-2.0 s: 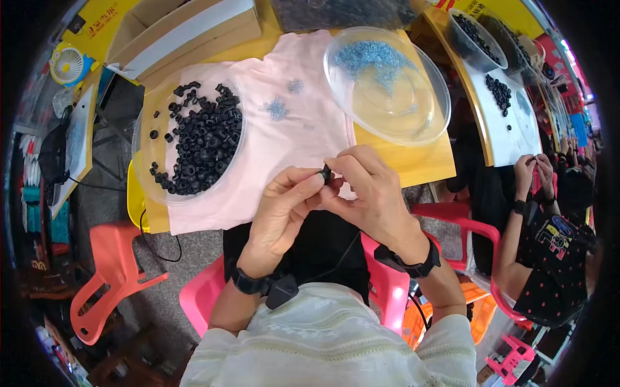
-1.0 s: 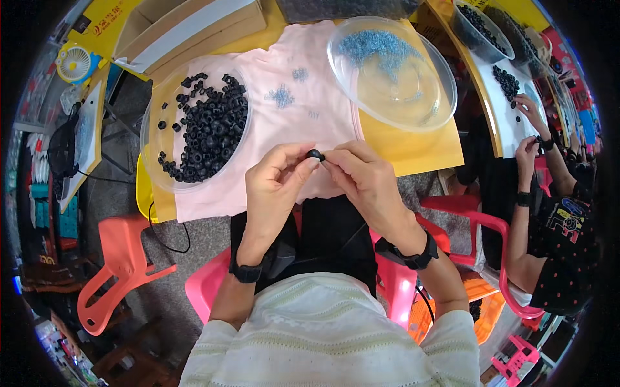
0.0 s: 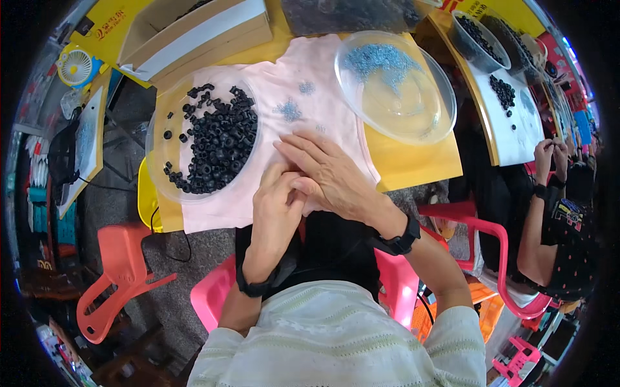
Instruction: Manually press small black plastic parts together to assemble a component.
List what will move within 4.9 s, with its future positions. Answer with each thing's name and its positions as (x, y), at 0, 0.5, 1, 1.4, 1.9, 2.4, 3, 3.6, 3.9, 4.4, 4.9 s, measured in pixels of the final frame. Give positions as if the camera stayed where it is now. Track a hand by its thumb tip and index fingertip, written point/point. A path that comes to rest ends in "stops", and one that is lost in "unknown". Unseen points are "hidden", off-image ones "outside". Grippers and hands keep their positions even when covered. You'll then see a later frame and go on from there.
round black plastic housing: hidden hidden hidden hidden hidden hidden hidden hidden (186, 146) (278, 170) (296, 172)
handful of black plastic parts: hidden hidden hidden hidden hidden (202, 101) (209, 114) (213, 128) hidden hidden hidden
left hand: (303, 187)/(301, 177) (360, 181)/(360, 155) (364, 191)/(370, 165) (335, 166)/(334, 130) (212, 135)/(212, 122) (185, 154)/(170, 126) (207, 134)/(200, 111) (205, 152)/(210, 135) (188, 153)/(191, 124) (271, 180)/(274, 157) (286, 179)/(294, 159)
right hand: (296, 187)/(281, 153) (309, 189)/(290, 158) (301, 192)/(282, 164) (329, 162)/(318, 134) (384, 55)/(376, 47) (271, 18)/(262, 3) (222, 107)/(207, 99) (224, 125)/(215, 117) (320, 92)/(321, 84) (333, 135)/(329, 130) (338, 144)/(330, 133)

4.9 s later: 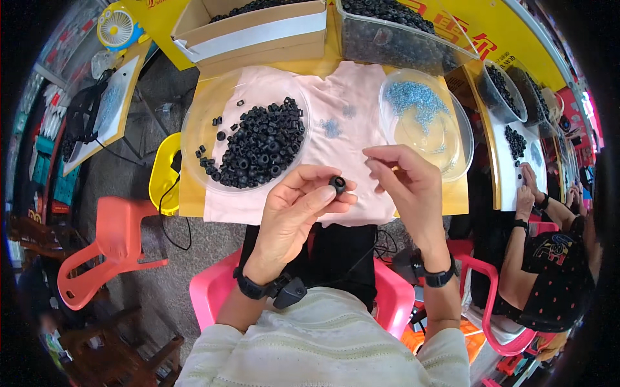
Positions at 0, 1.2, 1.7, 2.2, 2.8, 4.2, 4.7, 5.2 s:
round black plastic housing: (337, 184) (337, 173) (336, 177) (338, 232) (322, 200) (346, 194) (353, 195) (363, 200)
small black plastic plunger: (240, 103) (240, 103) (240, 103) (240, 103) (256, 105) (356, 189) (359, 186) (367, 190)
small metal spring: (369, 160) (341, 167) hidden hidden hidden hidden hidden hidden
left hand: (328, 188)/(336, 172) (325, 178)/(334, 159) (325, 181)/(334, 168) (326, 237)/(339, 221) (316, 207)/(318, 192) (336, 202)/(343, 187) (341, 200)/(348, 189) (349, 192)/(365, 199)
right hand: (374, 167)/(369, 156) (356, 184)/(345, 158) (349, 170)/(343, 156) (252, 100)/(250, 94) (270, 110)/(268, 99) (362, 196)/(358, 184) (361, 205)/(364, 182) (367, 209)/(373, 187)

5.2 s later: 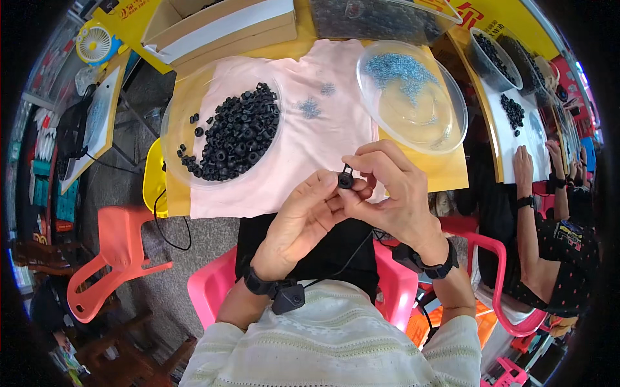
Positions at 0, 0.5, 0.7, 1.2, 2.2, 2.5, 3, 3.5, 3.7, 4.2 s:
round black plastic housing: (345, 181) (352, 186) (356, 147) hidden hidden hidden hidden hidden hidden hidden
round black plastic housing: (199, 132) (199, 132) (199, 132) (199, 132) (284, 155) (318, 165) hidden hidden hidden (315, 161)
small metal spring: hidden hidden hidden hidden hidden (331, 126) (332, 150) (344, 146) (354, 143) (354, 154)
left hand: (329, 173)/(347, 179) (334, 181)/(342, 188) (315, 158)/(335, 159) (177, 141)/(179, 137) (253, 153)/(248, 137) (318, 173)/(321, 153) (328, 156)/(324, 144) (333, 154)/(331, 152) (327, 144)/(324, 138) (307, 162)/(310, 146)
right hand: (350, 190)/(353, 165) (351, 201)/(357, 182) (359, 161)/(365, 141) outside (326, 115)/(326, 110) (343, 130)/(343, 125) (338, 148)/(337, 148) (355, 144)/(351, 145) (359, 149)/(359, 147) (363, 161)/(364, 154)

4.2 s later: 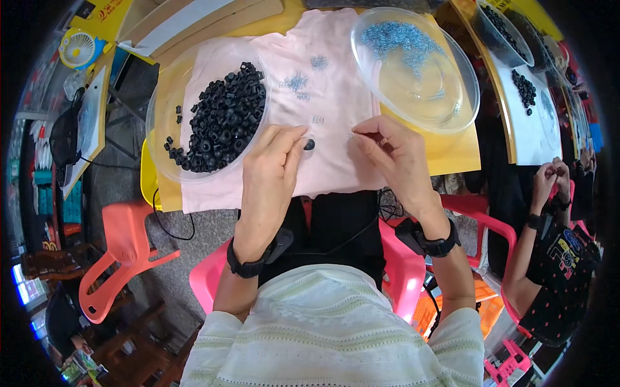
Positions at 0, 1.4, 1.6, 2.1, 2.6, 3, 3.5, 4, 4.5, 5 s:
round black plastic housing: (309, 144) (310, 173) (307, 173) (315, 176) (298, 159) (281, 168) (278, 175) (281, 190) (296, 193) (303, 169)
small metal spring: (353, 134) (336, 172) (330, 177) (330, 179) hidden hidden hidden hidden hidden hidden
left hand: (300, 146)/(302, 128) (299, 181)/(305, 155) (294, 178)/(304, 153) (305, 183)/(307, 163) (290, 167)/(294, 150) (274, 176)/(278, 158) (274, 179)/(279, 165) (276, 195)/(278, 178) (283, 196)/(291, 180) (292, 175)/(300, 159)
right hand: (363, 141)/(364, 133) (351, 183)/(354, 171) (348, 187)/(351, 174) (343, 187)/(349, 176) (323, 187)/(306, 157) (251, 67)/(253, 64) (241, 73)/(242, 67) (343, 141)/(340, 130) (351, 150)/(344, 135) (340, 143)/(340, 133)

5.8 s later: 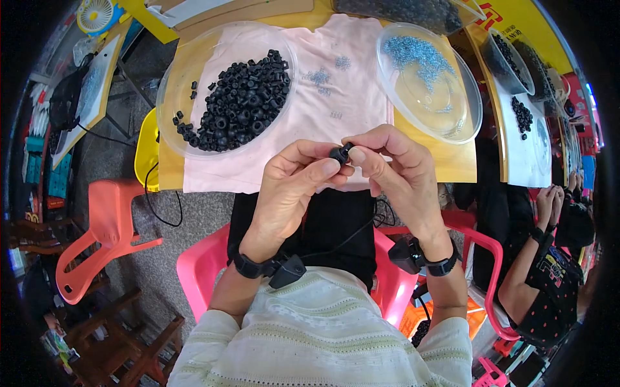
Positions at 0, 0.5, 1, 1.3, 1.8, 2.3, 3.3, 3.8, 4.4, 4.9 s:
round black plastic housing: (338, 155) (346, 154) (359, 163) (360, 171) (363, 162) (362, 157) (377, 91) hidden hidden hidden
small metal spring: (335, 114) (335, 114) (335, 114) (335, 114) (335, 114) (335, 114) (335, 114) (335, 114) (342, 118) (349, 122)
small black plastic plunger: (348, 147) (351, 145) (361, 153) hidden hidden hidden hidden hidden hidden hidden
left hand: (327, 162)/(333, 149) (334, 159)/(340, 151) (344, 164)/(352, 161) (347, 170)/(349, 168) (353, 157)/(357, 150) (353, 157)/(358, 156) (314, 153)/(330, 149) (228, 116)/(226, 107) (254, 107)/(250, 93) (291, 154)/(297, 125)
right hand: (356, 155)/(351, 151) (352, 170)/(357, 141) (362, 174)/(374, 163) (358, 179)/(371, 174) (360, 177)/(373, 162) (356, 174)/(372, 153) (365, 101)/(390, 97) outside (344, 122)/(343, 113) (356, 129)/(359, 121)

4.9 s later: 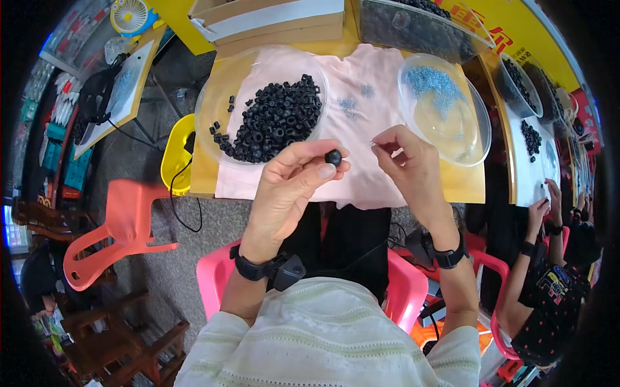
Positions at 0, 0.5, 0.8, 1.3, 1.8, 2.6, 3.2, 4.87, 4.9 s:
small metal spring: (373, 145) (382, 171) (383, 180) (374, 177) hidden hidden hidden hidden hidden
round black plastic housing: (333, 158) (352, 177) (365, 181) (366, 179) (353, 175) (359, 184) (349, 173) (369, 176) (370, 177)
small black plastic plunger: hidden hidden hidden hidden hidden (303, 116) (377, 155) (386, 175) (385, 178)
left hand: (325, 169)/(330, 144) (349, 186)/(351, 154) (357, 189)/(361, 167) (358, 186)/(360, 167) (341, 178)/(348, 166) (351, 188)/(359, 177) (339, 175)/(347, 166) (360, 183)/(366, 164) (360, 184)/(367, 165)
right hand: (379, 151)/(381, 145) (387, 178)/(385, 164) (389, 187)/(391, 175) (379, 191)/(380, 172) (368, 162)/(364, 145) (310, 121)/(310, 109) (383, 163)/(383, 151) (395, 185)/(394, 168) (395, 187)/(393, 169)

